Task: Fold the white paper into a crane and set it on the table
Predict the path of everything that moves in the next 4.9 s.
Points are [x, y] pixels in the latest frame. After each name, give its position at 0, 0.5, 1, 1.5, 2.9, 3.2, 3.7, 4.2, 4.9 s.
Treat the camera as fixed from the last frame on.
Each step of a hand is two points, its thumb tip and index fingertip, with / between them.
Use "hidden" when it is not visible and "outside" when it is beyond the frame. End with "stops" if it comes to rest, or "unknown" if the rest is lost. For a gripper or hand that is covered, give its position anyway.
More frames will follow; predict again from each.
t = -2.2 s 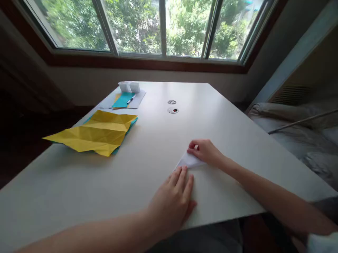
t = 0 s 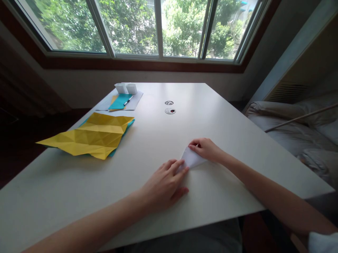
white origami paper: [190, 159] [191, 164] [193, 169] [189, 158] [189, 158] [189, 157] [182, 151] [177, 162] [174, 165]
left hand: [186, 189]/[189, 170] [190, 194]/[194, 173] [190, 205]/[198, 181] [193, 203]/[195, 175] [193, 202]/[198, 177] [192, 204]/[200, 181] [181, 181]/[186, 162] [171, 156]/[170, 151] [168, 155]/[163, 151]
right hand: [190, 147]/[188, 148] [190, 154]/[186, 151] [188, 157]/[186, 157] [198, 150]/[196, 136] [196, 141]/[195, 135] [196, 140]/[195, 136] [199, 146]/[188, 141] [188, 178]/[180, 172] [186, 156]/[181, 144]

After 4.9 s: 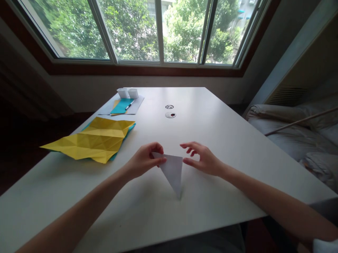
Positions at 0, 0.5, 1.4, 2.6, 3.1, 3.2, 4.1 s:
white origami paper: [173, 169] [175, 154] [174, 153] [176, 153] [176, 163] [178, 168] [175, 165]
left hand: [167, 160]/[162, 156] [172, 157]/[169, 158] [171, 154]/[167, 153] [171, 156]/[171, 150] [169, 151]/[176, 159] [175, 158]/[180, 165] [175, 162]/[176, 155]
right hand: [184, 161]/[179, 149] [187, 153]/[189, 153] [187, 151]/[181, 151] [188, 150]/[187, 147] [187, 156]/[187, 154] [186, 157]/[187, 156] [183, 168]/[176, 158]

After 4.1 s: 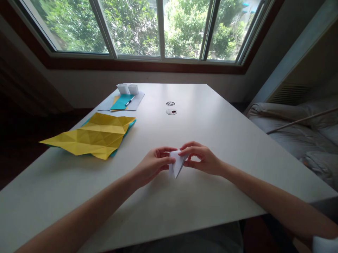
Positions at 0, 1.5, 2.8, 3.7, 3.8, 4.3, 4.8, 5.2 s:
white origami paper: [177, 162] [181, 162] [189, 166] [180, 158] [179, 158] [177, 160] [177, 163] [177, 165]
left hand: [178, 159]/[179, 152] [177, 171]/[178, 170] [180, 176]/[186, 175] [174, 161]/[174, 155] [172, 157]/[173, 149] [171, 155]/[171, 157] [174, 159]/[177, 161] [173, 164]/[177, 164]
right hand: [186, 165]/[179, 155] [185, 159]/[191, 161] [184, 145]/[188, 152] [188, 155]/[191, 156] [188, 155]/[190, 156] [187, 157]/[188, 157] [190, 160]/[185, 162] [191, 160]/[185, 162]

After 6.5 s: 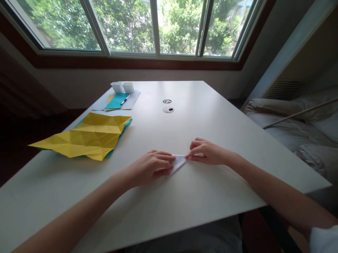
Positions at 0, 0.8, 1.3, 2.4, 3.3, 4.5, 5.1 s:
white origami paper: [178, 162] [178, 164] [180, 164] [174, 160] [177, 147] [174, 140] [168, 140]
right hand: [190, 159]/[188, 160] [179, 156]/[186, 155] [192, 159]/[199, 158] [185, 160]/[183, 156] [184, 153]/[185, 148] [184, 148]/[184, 136] [185, 141]/[182, 137]

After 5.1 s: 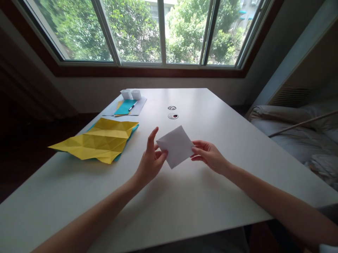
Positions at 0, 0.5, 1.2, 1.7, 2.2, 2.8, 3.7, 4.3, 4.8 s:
white origami paper: [176, 147] [176, 149] [180, 156] [175, 154] [173, 161] [180, 154] [175, 152] [178, 145] [176, 145]
left hand: [167, 151]/[161, 131] [162, 149]/[165, 138] [169, 152]/[168, 149] [160, 145]/[161, 149] [164, 145]/[170, 146] [168, 146]/[170, 142] [153, 139]/[151, 139] [158, 143]/[156, 139] [156, 141]/[153, 136]
right hand: [192, 149]/[189, 144] [192, 153]/[187, 148] [197, 145]/[189, 146] [192, 156]/[188, 147] [188, 168]/[182, 143] [192, 153]/[188, 151] [201, 140]/[200, 136] [205, 134]/[206, 132] [201, 140]/[199, 137]

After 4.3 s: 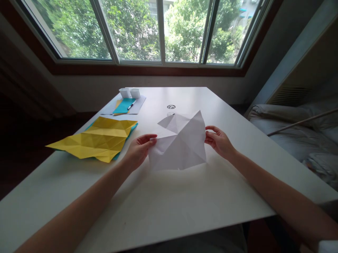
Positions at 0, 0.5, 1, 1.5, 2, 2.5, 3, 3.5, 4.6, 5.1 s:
white origami paper: [178, 143] [176, 142] [178, 142] [181, 144] [179, 146] [184, 152] [177, 142] [175, 129] [175, 140] [173, 141]
left hand: [158, 141]/[156, 136] [156, 138]/[153, 133] [157, 139]/[152, 127] [156, 144]/[153, 139] [159, 142]/[158, 134] [161, 149]/[166, 145] [161, 148]/[166, 139] [151, 132]/[141, 125] [156, 139]/[159, 141] [157, 142]/[157, 139]
right hand: [206, 131]/[206, 129] [202, 137]/[199, 134] [203, 137]/[205, 123] [204, 134]/[203, 132] [195, 143]/[194, 138] [199, 155]/[193, 149] [199, 144]/[197, 138] [202, 138]/[201, 129] stops

